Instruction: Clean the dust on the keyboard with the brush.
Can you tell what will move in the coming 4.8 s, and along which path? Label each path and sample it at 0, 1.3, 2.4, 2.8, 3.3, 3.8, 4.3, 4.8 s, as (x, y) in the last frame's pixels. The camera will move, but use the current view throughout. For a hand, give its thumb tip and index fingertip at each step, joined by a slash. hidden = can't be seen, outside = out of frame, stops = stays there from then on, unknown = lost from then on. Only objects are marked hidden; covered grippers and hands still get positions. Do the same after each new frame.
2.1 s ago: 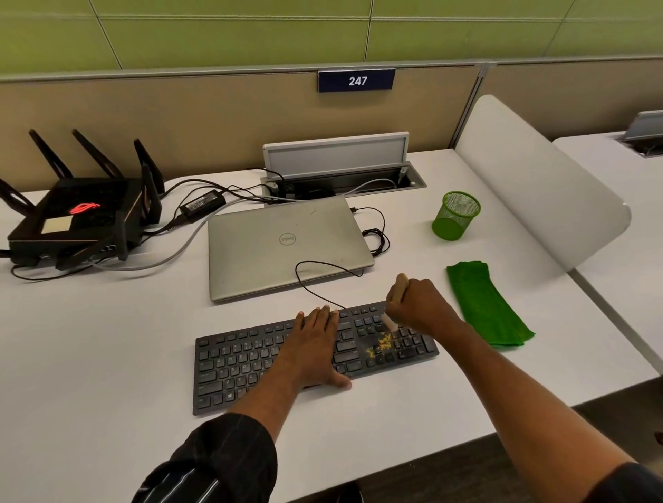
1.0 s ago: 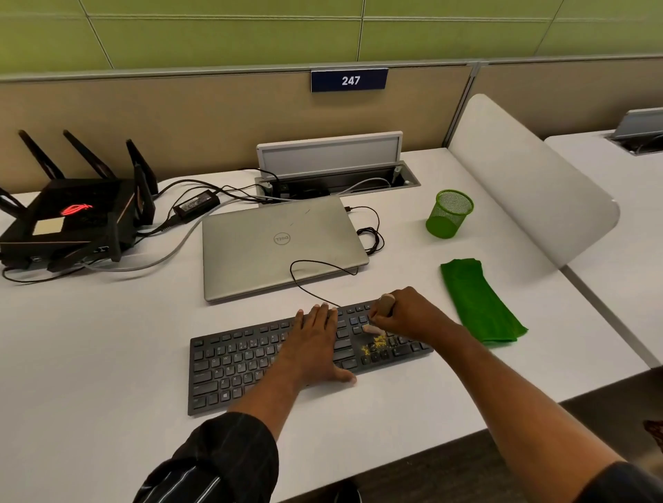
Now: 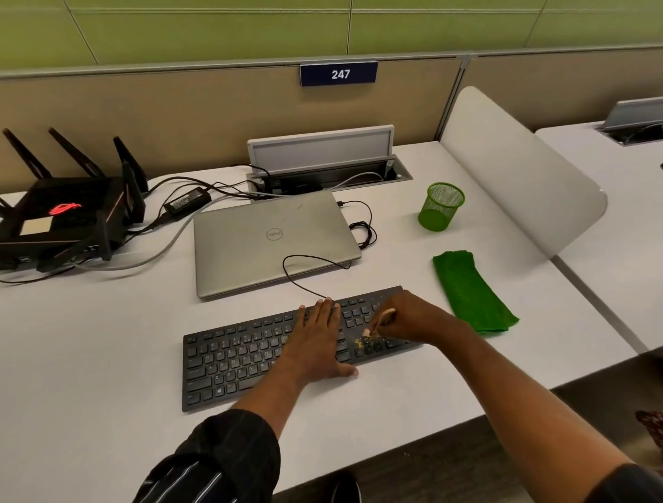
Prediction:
small wooden-handled brush: (378, 323) (392, 328) (389, 331) (385, 321) (370, 313) (366, 315) (370, 319) (371, 328)
right hand: (377, 329)/(369, 330) (389, 337)/(383, 340) (390, 338)/(382, 342) (382, 327)/(374, 327) (367, 316)/(364, 322) (361, 323)/(357, 325) (367, 326)/(363, 332) (370, 334)/(374, 340)

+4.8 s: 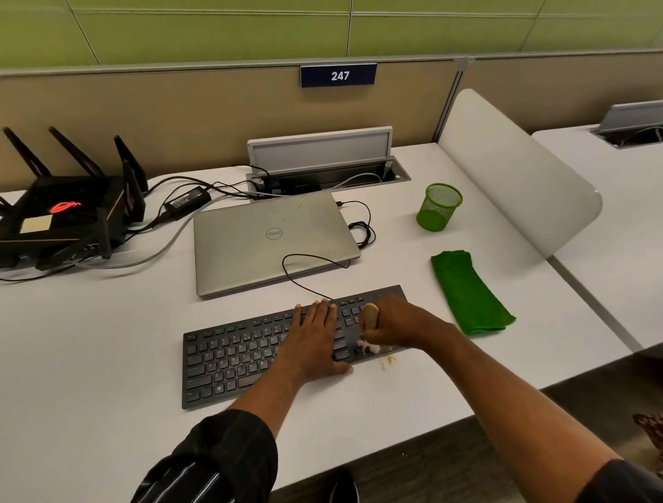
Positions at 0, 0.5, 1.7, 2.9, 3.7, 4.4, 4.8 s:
small wooden-handled brush: (370, 326) (377, 335) (390, 329) (389, 296) (383, 303) (393, 293) (398, 292)
left hand: (354, 362)/(334, 298) (354, 361)/(334, 298) (361, 360)/(339, 297) (368, 357)/(345, 293) (368, 357)/(346, 293) (373, 357)/(350, 292) (375, 355)/(353, 292)
right hand: (370, 331)/(373, 338) (373, 347)/(374, 349) (388, 337)/(386, 340) (383, 296)/(378, 296) (382, 304)/(375, 306) (390, 297)/(383, 295) (396, 298)/(390, 298)

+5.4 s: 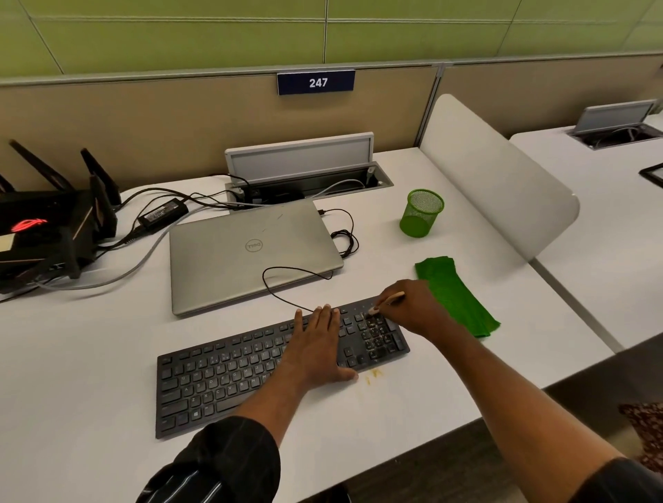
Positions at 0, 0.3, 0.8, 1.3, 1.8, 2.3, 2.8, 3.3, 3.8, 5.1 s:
small wooden-handled brush: (386, 303) (392, 306) (391, 308) (387, 316) (393, 313) (393, 315) (380, 326) (390, 325) (393, 322) (380, 329)
right hand: (382, 308)/(377, 308) (392, 312)/(391, 318) (391, 311)/(387, 316) (384, 321)/(386, 324) (390, 318)/(395, 323) (393, 314)/(397, 323) (380, 331)/(382, 336) (389, 326)/(393, 332) (392, 324)/(395, 331) (377, 333)/(371, 340)

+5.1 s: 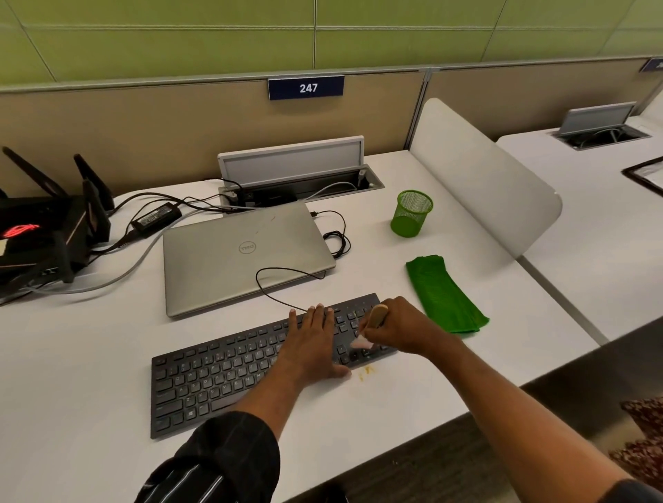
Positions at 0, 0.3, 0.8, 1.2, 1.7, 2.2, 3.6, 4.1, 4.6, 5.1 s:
small wooden-handled brush: (371, 326) (369, 340) (377, 329) (363, 289) (365, 296) (367, 309) (377, 290) (377, 309) (379, 314) (370, 338)
right hand: (369, 330)/(363, 337) (372, 345)/(365, 346) (369, 320)/(380, 335) (361, 289)/(357, 292) (366, 289)/(367, 304) (366, 312)/(371, 317) (375, 284)/(377, 301) (373, 308)/(382, 310) (378, 315)/(384, 323) (375, 341)/(366, 343)

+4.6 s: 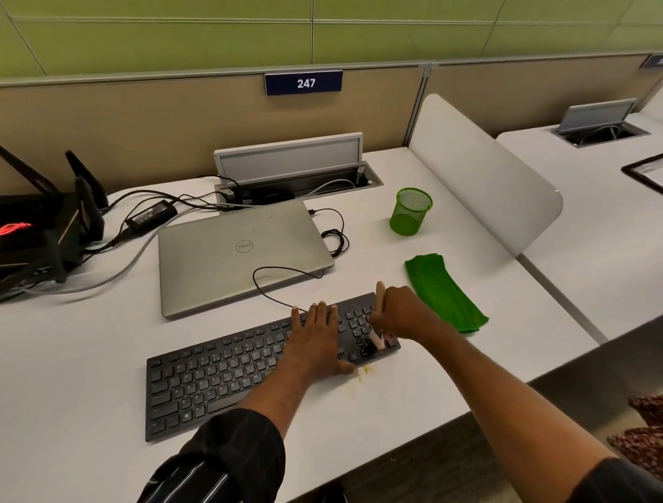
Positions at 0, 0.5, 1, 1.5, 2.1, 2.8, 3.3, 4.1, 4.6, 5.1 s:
small wooden-handled brush: (378, 314) (369, 338) (391, 333) (379, 286) (383, 308) (386, 318) (413, 297) (398, 297) (395, 315) (397, 315)
left hand: (356, 363)/(333, 301) (362, 365)/(337, 301) (367, 362)/(340, 299) (374, 359)/(347, 297) (373, 359)/(348, 295) (374, 359)/(348, 295) (376, 359)/(351, 295) stops
right hand: (376, 315)/(383, 324) (374, 342)/(365, 344) (395, 338)/(392, 337) (381, 280)/(379, 297) (382, 310)/(386, 313) (384, 325)/(382, 328) (408, 301)/(404, 305) (396, 301)/(395, 308) (392, 318)/(387, 321) (399, 319)/(395, 325)

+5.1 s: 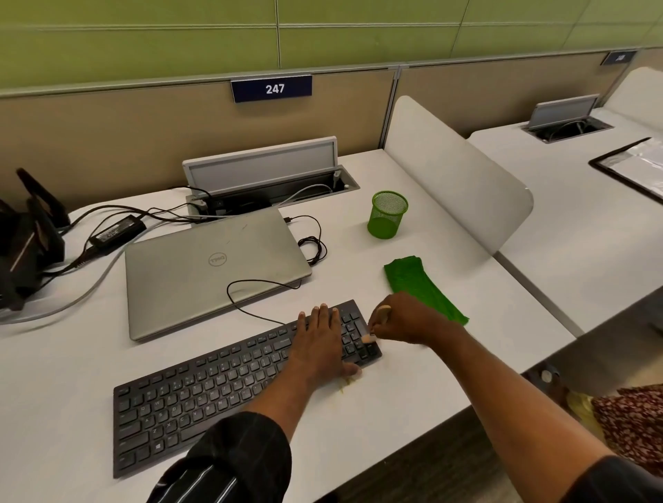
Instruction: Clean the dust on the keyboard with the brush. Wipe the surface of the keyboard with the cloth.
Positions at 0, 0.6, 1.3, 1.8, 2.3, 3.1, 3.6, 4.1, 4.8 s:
small wooden-handled brush: (376, 323) (380, 316) (375, 302) (363, 268) (362, 267) (350, 267) stops
green cloth: (423, 290) (423, 290) (423, 290) (423, 290) (423, 290) (423, 290) (429, 292) (418, 296) (350, 338)
left hand: (361, 364)/(334, 303) (360, 364)/(333, 303) (370, 341)/(348, 307) (358, 261)/(367, 266) (358, 261)/(359, 265) (345, 271)/(342, 271) (360, 256)/(360, 265) (408, 268)/(407, 273) (286, 318)/(280, 307)
right hand: (378, 327)/(374, 333) (378, 325)/(378, 328) (370, 305)/(364, 308) (380, 275)/(362, 258) (366, 258)/(362, 252) (359, 262)/(349, 261) (387, 257)/(395, 252) (408, 280)/(408, 265) (327, 308)/(332, 288)

